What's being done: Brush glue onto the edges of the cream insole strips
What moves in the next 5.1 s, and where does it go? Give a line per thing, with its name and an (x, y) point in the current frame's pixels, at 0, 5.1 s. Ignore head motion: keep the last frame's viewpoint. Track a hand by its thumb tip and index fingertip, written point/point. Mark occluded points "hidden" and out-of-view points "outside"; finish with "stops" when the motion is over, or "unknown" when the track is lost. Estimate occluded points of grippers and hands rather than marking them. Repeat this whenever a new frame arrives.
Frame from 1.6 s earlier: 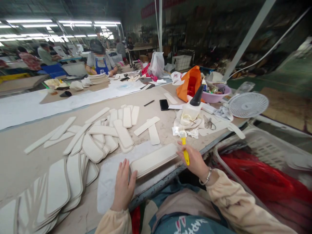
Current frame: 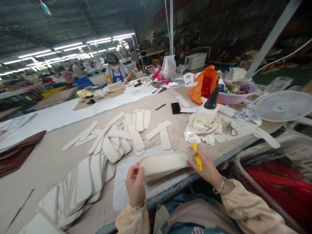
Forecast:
left hand: (142, 167)/(139, 168) (148, 177)/(143, 163)

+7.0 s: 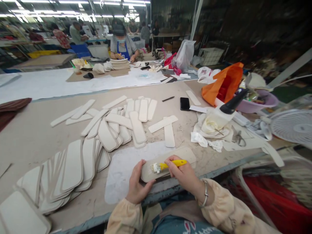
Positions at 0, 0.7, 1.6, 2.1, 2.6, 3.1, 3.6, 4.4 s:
yellow-handled glue brush: (169, 165) (188, 175) (180, 166) (199, 156) (166, 185) (171, 179) (182, 170) (178, 168)
right hand: (167, 161)/(167, 167) (184, 176)/(183, 175) (179, 162)/(179, 169) (197, 151)/(196, 157) (164, 189)/(162, 187) (169, 179)/(166, 181) (181, 166)/(182, 174) (177, 163)/(177, 170)

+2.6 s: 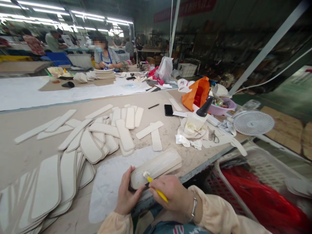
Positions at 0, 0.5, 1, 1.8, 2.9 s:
yellow-handled glue brush: (155, 186) (159, 180) (168, 169) (165, 168) (168, 181)
right hand: (153, 190)/(151, 189) (157, 179)/(155, 182) (167, 165)/(168, 173) (163, 164)/(164, 170) (166, 182)/(161, 182)

